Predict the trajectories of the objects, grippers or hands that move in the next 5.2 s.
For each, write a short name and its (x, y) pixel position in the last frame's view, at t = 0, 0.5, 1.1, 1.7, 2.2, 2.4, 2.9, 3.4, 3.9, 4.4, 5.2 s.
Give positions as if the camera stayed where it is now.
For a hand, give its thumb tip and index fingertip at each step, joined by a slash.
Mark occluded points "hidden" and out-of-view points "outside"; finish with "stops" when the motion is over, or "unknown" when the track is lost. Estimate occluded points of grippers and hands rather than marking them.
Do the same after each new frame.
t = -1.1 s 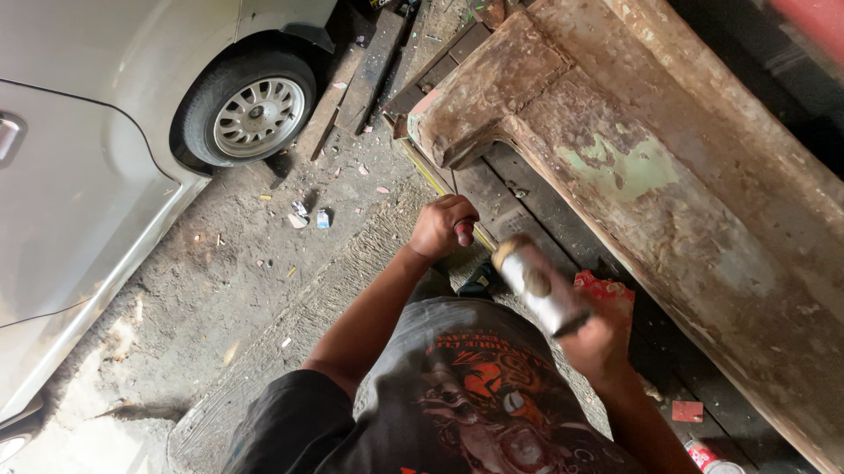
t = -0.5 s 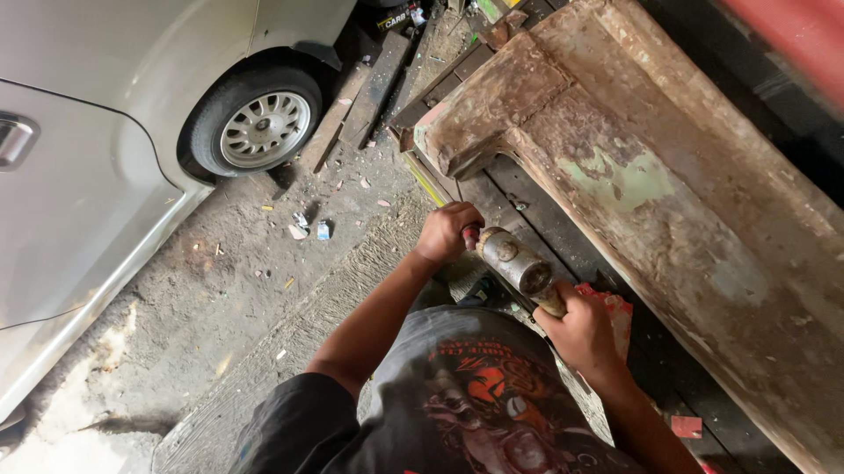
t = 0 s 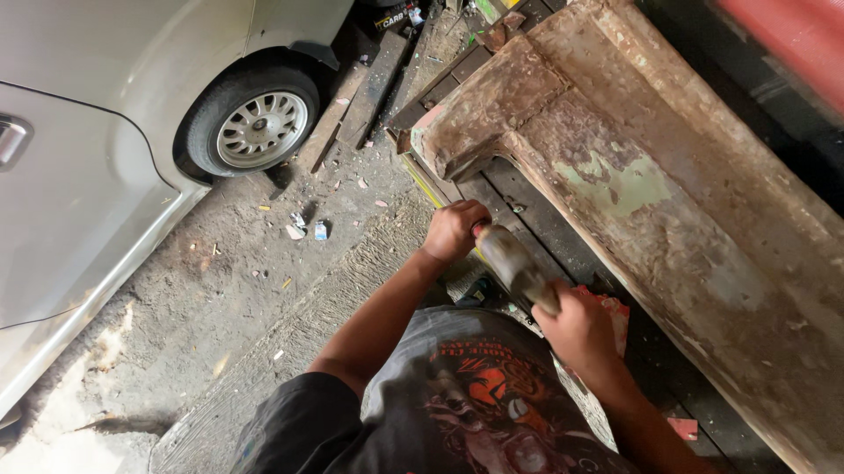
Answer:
metal-headed mallet: (530, 280) (574, 269) (572, 252) (570, 258) (558, 289) (555, 285) (554, 283) (547, 279) (543, 278) (541, 286) (513, 285)
red-handled chisel: (477, 229) (482, 245) (371, 168) (395, 100) (425, 91) (410, 91) (437, 119) (441, 133) (441, 128) (475, 115) (473, 149)
left hand: (486, 229)/(486, 220) (486, 242)/(492, 237) (402, 162)/(396, 158) (405, 109)/(419, 102) (420, 63)/(446, 100) (403, 74)/(433, 98) (466, 134)/(449, 131) (465, 154)/(449, 147) (468, 145)/(451, 143) (495, 140)/(480, 136) (491, 168)/(478, 160)
right hand: (542, 304)/(554, 294) (567, 301)/(572, 298) (557, 283)/(561, 278) (531, 285)/(540, 279) (515, 309)/(523, 306) (513, 305)/(520, 303) (513, 304)/(520, 301) (505, 301)/(514, 296) (507, 301)/(516, 295) (500, 301)/(510, 298) (467, 294)/(478, 291)

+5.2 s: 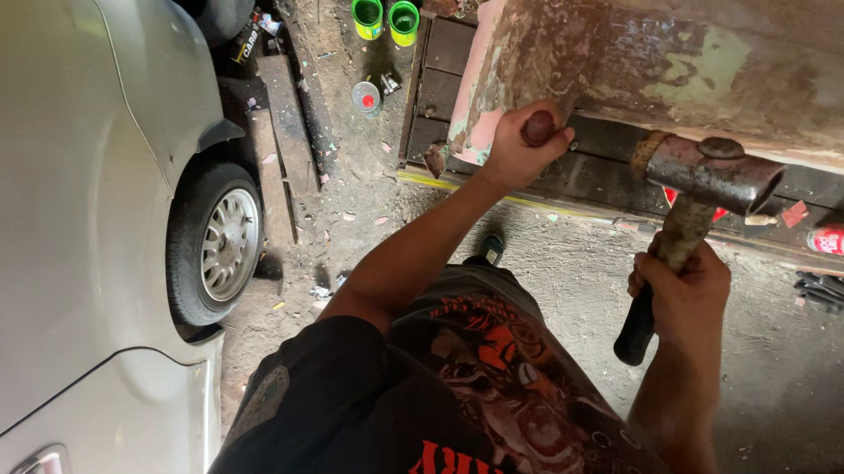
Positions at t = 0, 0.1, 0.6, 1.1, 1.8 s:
metal-headed mallet: (687, 221) (693, 216) (654, 217) (691, 240) (709, 235)
red-handled chisel: (538, 128) (542, 127) (547, 152) (519, 145) (563, 152)
left hand: (572, 134)/(553, 135) (574, 133)/(556, 133) (571, 152)/(564, 134) (549, 144)/(534, 147) (579, 163)/(578, 142)
right hand: (642, 256)/(654, 247) (653, 250)/(665, 245) (625, 250)/(638, 233) (644, 267)/(655, 264) (642, 252)/(656, 245)

